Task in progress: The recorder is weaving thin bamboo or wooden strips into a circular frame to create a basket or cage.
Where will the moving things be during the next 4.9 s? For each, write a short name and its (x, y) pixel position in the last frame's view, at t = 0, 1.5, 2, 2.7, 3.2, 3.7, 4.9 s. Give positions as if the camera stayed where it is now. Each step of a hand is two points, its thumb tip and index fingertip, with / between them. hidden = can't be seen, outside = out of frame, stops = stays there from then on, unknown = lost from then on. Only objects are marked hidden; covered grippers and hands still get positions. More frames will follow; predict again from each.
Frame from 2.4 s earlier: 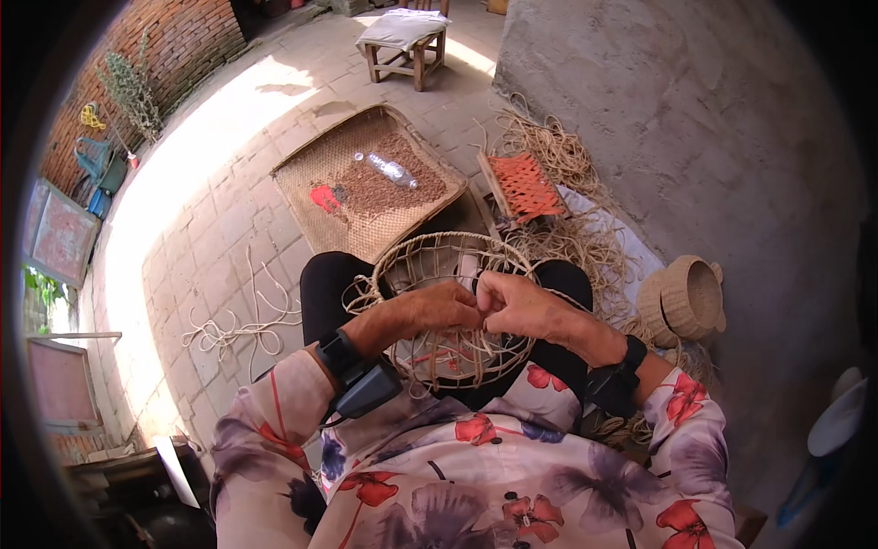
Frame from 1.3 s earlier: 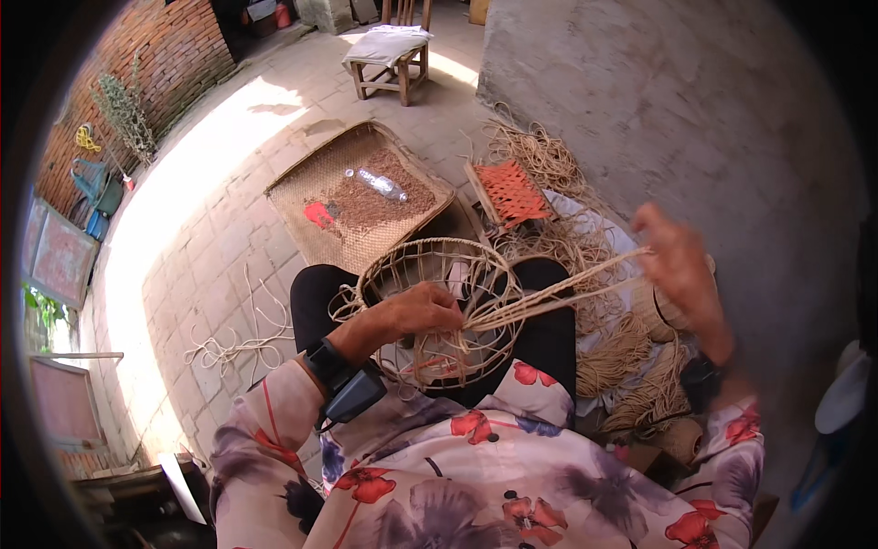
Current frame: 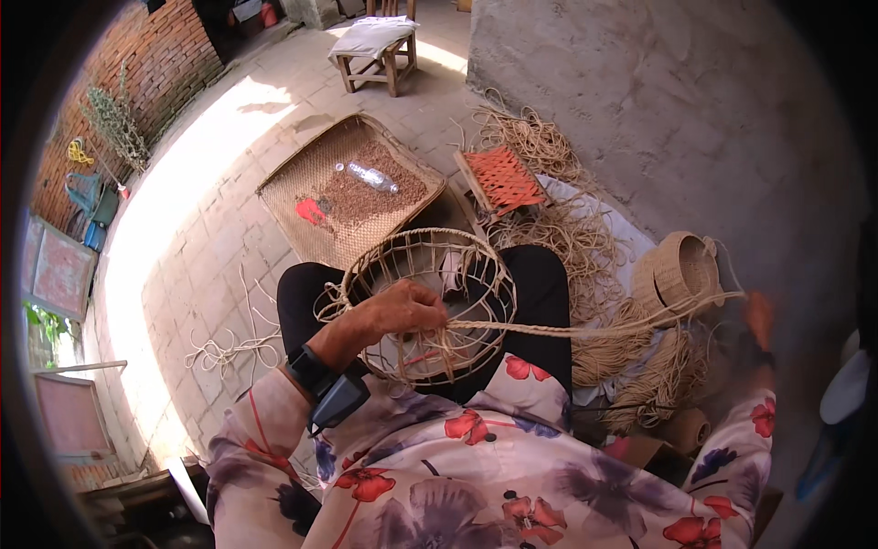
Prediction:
long twisted straw weaving cord: (597, 331) (443, 311) (445, 310) (502, 274) (509, 271) (571, 280) (549, 305)
left hand: (438, 321)/(433, 329) (440, 322)/(439, 322) (443, 318)/(439, 320) (449, 316)/(451, 307) (449, 322)/(451, 309) (456, 315)/(446, 310) (450, 310)/(439, 314)
right hand: (732, 294)/(737, 287) (451, 319)/(446, 307) (444, 308)/(444, 299) (474, 331)/(479, 318) (454, 301)/(468, 316) (691, 247)/(669, 247) (687, 324)/(688, 333)

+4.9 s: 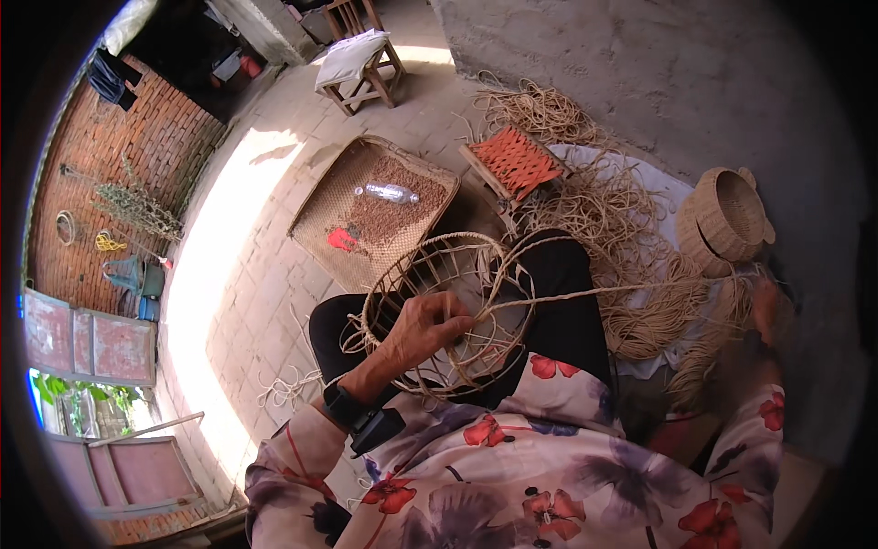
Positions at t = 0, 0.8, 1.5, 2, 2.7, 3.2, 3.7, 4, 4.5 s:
long twisted straw weaving cord: (597, 291) (512, 307) (506, 305) (511, 305) (513, 322) (511, 325) (572, 333) (595, 328) (566, 350)
left hand: (472, 318)/(465, 322) (468, 317)/(472, 309) (468, 324)/(472, 310) (472, 324)/(472, 311) (493, 372)/(476, 321) (496, 352)/(472, 319) (482, 346)/(461, 314) (483, 351)/(459, 318) (492, 360)/(469, 316)
right hand: (757, 289)/(759, 299) (522, 343)/(513, 331) (506, 339)/(505, 324) (503, 354)/(506, 343) (506, 375)/(515, 369) (501, 383)/(514, 377) (657, 306)/(659, 308) (745, 312)/(744, 319) (614, 317)/(616, 303)

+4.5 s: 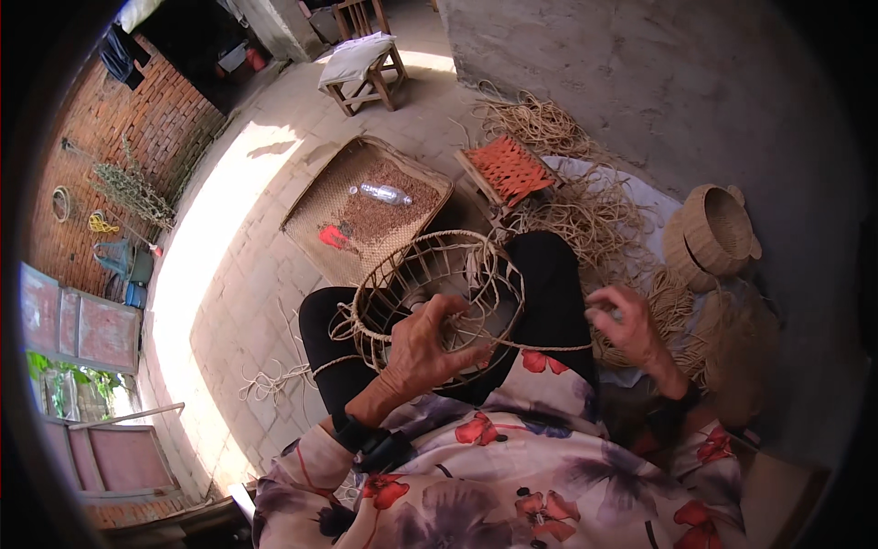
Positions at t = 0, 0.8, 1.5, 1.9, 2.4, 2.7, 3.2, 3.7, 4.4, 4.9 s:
long twisted straw weaving cord: (551, 347) (459, 284) (478, 291) (499, 265) (514, 269) (519, 267) (516, 293) (553, 268) (541, 296) (600, 281)
left hand: (480, 352)/(459, 307) (465, 314)/(459, 319) (467, 315)/(466, 321) (471, 316)/(469, 321) (472, 319)/(474, 310) (469, 321)/(469, 310) (470, 317)/(466, 315) (476, 312)/(472, 309) (466, 295)/(466, 306) (469, 295)/(462, 302)
right hand: (598, 316)/(600, 303) (472, 275)/(477, 270) (471, 265)/(480, 257) (485, 317)/(487, 314) (488, 326)/(499, 323) (482, 314)/(490, 318) (556, 298)/(566, 290) (620, 225)/(627, 225) (573, 285)/(578, 253) (733, 249)/(730, 252)

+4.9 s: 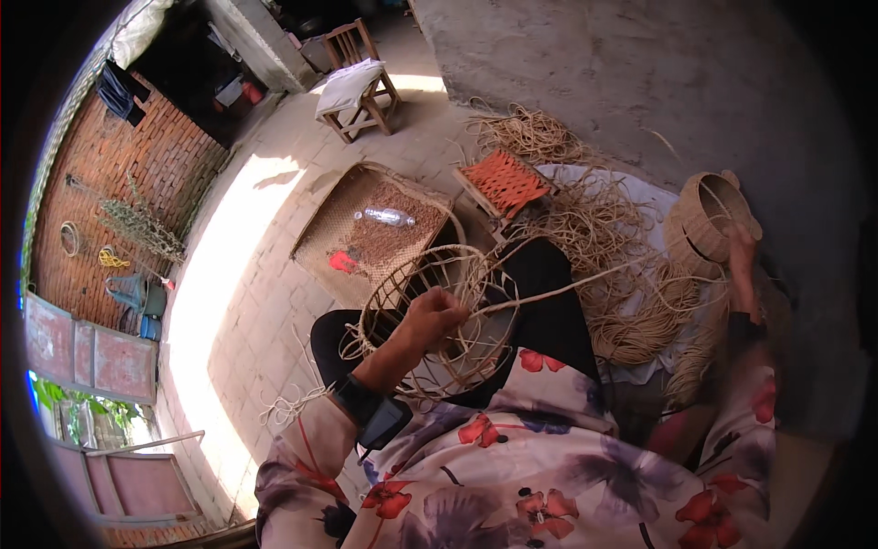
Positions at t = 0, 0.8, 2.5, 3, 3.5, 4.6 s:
round open basket frame: (439, 321) (439, 321) (447, 322) (441, 326) (433, 330) (318, 262)
long twisted straw weaving cord: (590, 280) (528, 287) (483, 355) (470, 352) (531, 326) (511, 260)
left hand: (462, 308)/(456, 316) (456, 318)/(453, 328) (400, 308)/(415, 277) (399, 314)/(415, 284) (387, 303)/(400, 278) (254, 250)/(265, 242)
right hand: (723, 228)/(720, 232) (576, 301)/(577, 297) (497, 364)/(498, 355) (486, 372)/(487, 362) (579, 341)/(577, 331) (689, 286)/(690, 290)

